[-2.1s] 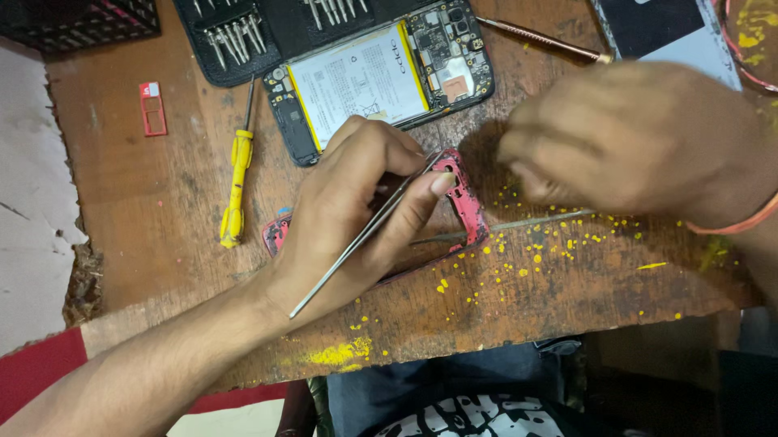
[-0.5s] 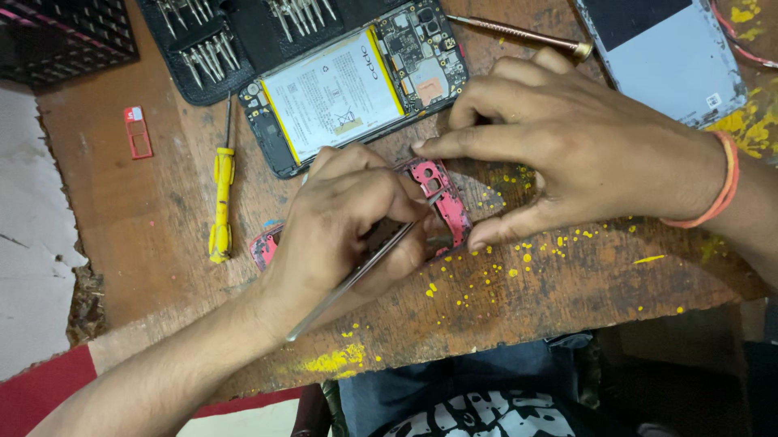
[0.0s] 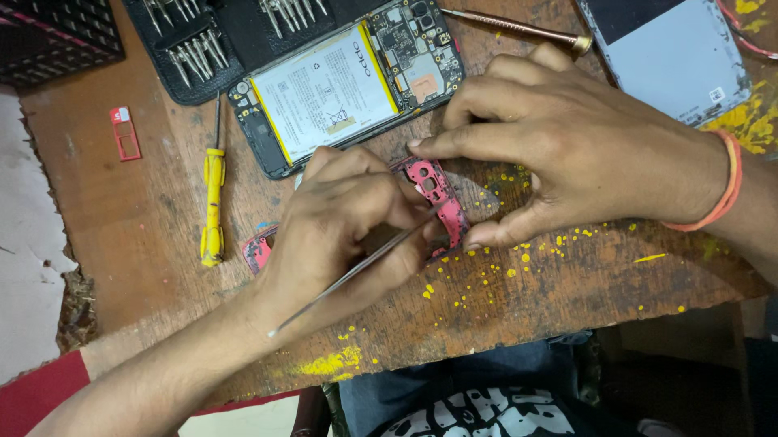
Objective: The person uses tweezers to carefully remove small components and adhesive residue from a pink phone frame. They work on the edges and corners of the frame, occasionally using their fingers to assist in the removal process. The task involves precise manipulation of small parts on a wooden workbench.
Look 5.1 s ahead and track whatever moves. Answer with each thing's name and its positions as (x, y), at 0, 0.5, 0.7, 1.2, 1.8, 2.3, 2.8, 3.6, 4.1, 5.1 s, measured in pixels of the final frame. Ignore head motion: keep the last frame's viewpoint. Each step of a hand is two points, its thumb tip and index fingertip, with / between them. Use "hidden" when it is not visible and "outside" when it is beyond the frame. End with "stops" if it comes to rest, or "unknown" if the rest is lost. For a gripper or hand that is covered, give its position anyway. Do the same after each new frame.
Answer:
metal tweezers: (361, 266) (359, 269) (361, 271) (354, 268) (357, 267) (364, 276) (364, 280) (365, 274) (332, 251) (345, 258)
left hand: (425, 237)/(403, 241) (421, 245)/(405, 244) (422, 246)/(408, 242) (407, 238)/(407, 228) (410, 237)/(397, 230) (412, 247)/(417, 231) (413, 247)/(413, 232) (410, 239)/(397, 218) (399, 208)/(381, 199) (395, 216)/(378, 198)
right hand: (487, 255)/(430, 153) (486, 251)/(430, 152) (487, 248)/(426, 152) (483, 248)/(429, 148) (482, 243)/(434, 144) (481, 248)/(432, 146) (480, 247)/(435, 148) (482, 250)/(432, 148) (491, 188)/(460, 177) (490, 185)/(462, 170)

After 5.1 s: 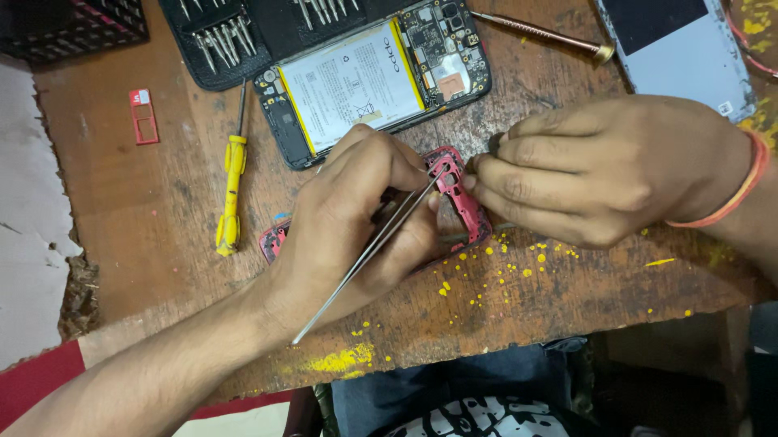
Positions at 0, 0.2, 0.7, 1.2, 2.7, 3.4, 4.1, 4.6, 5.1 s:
metal tweezers: (370, 252) (370, 255) (375, 256) (378, 256) (378, 261) (376, 261) (372, 262) (390, 262) (387, 262)
left hand: (420, 213)/(408, 193) (422, 216)/(407, 197) (421, 221)/(408, 191) (426, 218)/(406, 192) (420, 226)/(407, 200) (432, 225)/(417, 209) (430, 212)/(420, 205) (445, 233)/(437, 230) (446, 231)/(436, 224)
right hand: (513, 187)/(487, 171) (508, 201)/(487, 172) (520, 202)/(487, 178) (497, 202)/(472, 163) (506, 202)/(476, 165) (485, 186)/(477, 142) (510, 275)/(487, 159) (497, 261)/(459, 126) (495, 258)/(460, 144)

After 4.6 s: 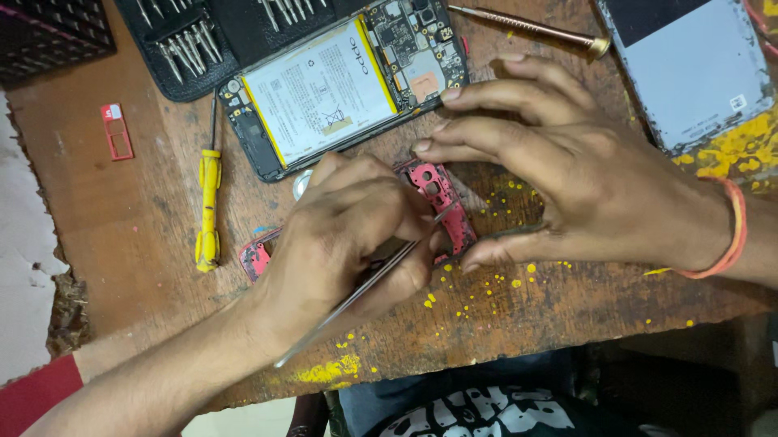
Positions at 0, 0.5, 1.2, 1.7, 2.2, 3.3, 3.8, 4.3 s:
right hand: (482, 274)/(434, 139) (480, 271)/(436, 157) (476, 271)/(441, 156) (478, 270)/(441, 156) (480, 273)/(439, 158) (479, 272)/(439, 161) (476, 272)/(440, 159) (476, 263)/(426, 147)

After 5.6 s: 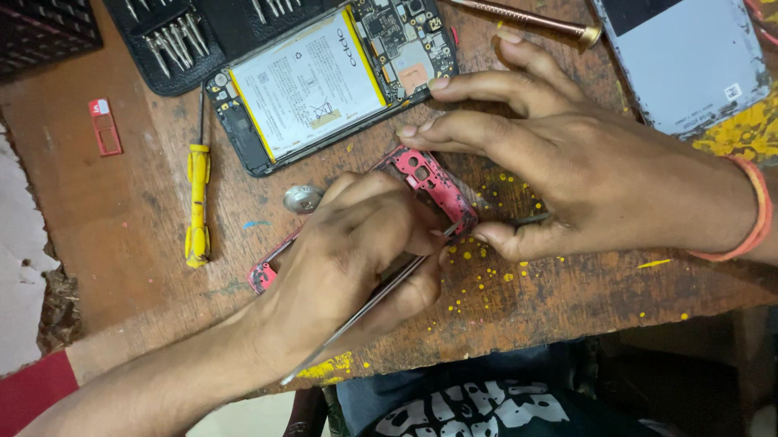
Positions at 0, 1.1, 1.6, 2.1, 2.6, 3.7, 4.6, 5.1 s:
metal tweezers: (371, 302) (368, 308) (363, 305) (323, 364) (353, 385) (371, 272) (379, 278) (388, 269)
pink phone frame: (441, 191) (438, 194) (441, 194) (502, 207) (544, 226) (512, 218) (503, 224) (502, 225)
left hand: (428, 278)/(423, 258) (425, 278)/(421, 264) (471, 270)/(444, 260) (340, 300)/(314, 320) (378, 322)/(363, 328) (443, 257)/(420, 248) (447, 237)/(427, 229) (439, 253)/(424, 237)
right hand: (487, 237)/(416, 138) (484, 240)/(429, 132) (487, 249)/(428, 144) (521, 253)/(481, 182) (541, 268)/(544, 225) (511, 260)/(474, 145) (494, 270)/(450, 75) (491, 266)/(450, 74)

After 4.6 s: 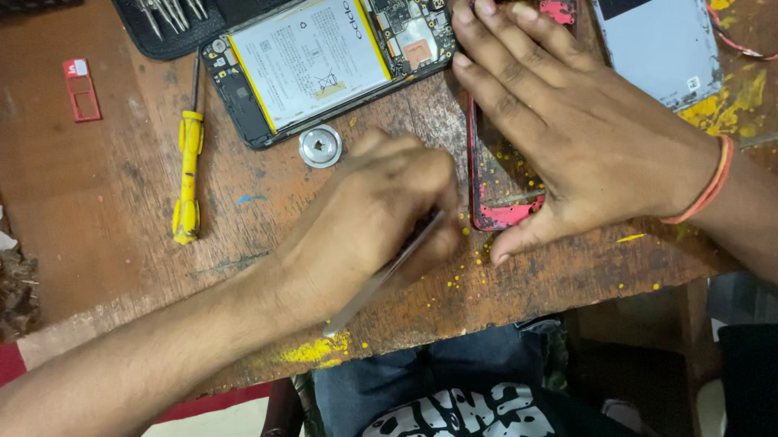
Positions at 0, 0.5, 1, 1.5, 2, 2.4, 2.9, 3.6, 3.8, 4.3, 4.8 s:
left hand: (459, 226)/(443, 216) (448, 244)/(437, 225) (455, 243)/(440, 225) (459, 241)/(441, 231) (458, 258)/(439, 242) (460, 244)/(444, 230) (463, 252)/(444, 239) (459, 260)/(440, 245) (456, 261)/(434, 246) (462, 247)/(441, 233) (470, 270)/(457, 253)
right hand: (499, 262)/(463, 57) (497, 257)/(464, 57) (494, 250)/(462, 60) (493, 252)/(456, 66) (494, 249)/(459, 63) (495, 249)/(459, 63) (497, 246)/(459, 64) (496, 255)/(457, 66) (498, 250)/(457, 68) (494, 253)/(456, 70) (492, 255)/(454, 70)

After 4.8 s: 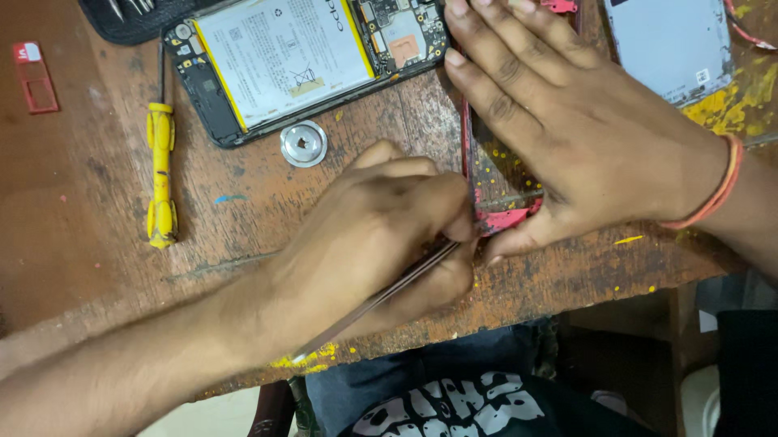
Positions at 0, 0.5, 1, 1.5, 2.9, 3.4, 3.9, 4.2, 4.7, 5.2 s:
metal tweezers: (385, 293) (365, 291) (350, 275) (348, 279) (360, 271) (350, 275) (356, 265) (353, 265) (348, 273) (351, 274)
pink phone frame: (509, 217) (527, 225) (471, 194) stops
left hand: (472, 276)/(458, 259) (432, 253)/(419, 238) (425, 217)/(397, 214) (418, 220)/(401, 214) (419, 225)/(407, 213) (425, 224)/(410, 216) (425, 209)/(406, 195) (422, 211)/(408, 193) (426, 214)/(409, 211) (428, 215)/(407, 210)
right hand: (493, 255)/(456, 55) (552, 274)/(465, 170) (497, 262)/(448, 123) (505, 261)/(452, 132) (500, 258)/(459, 143) stops

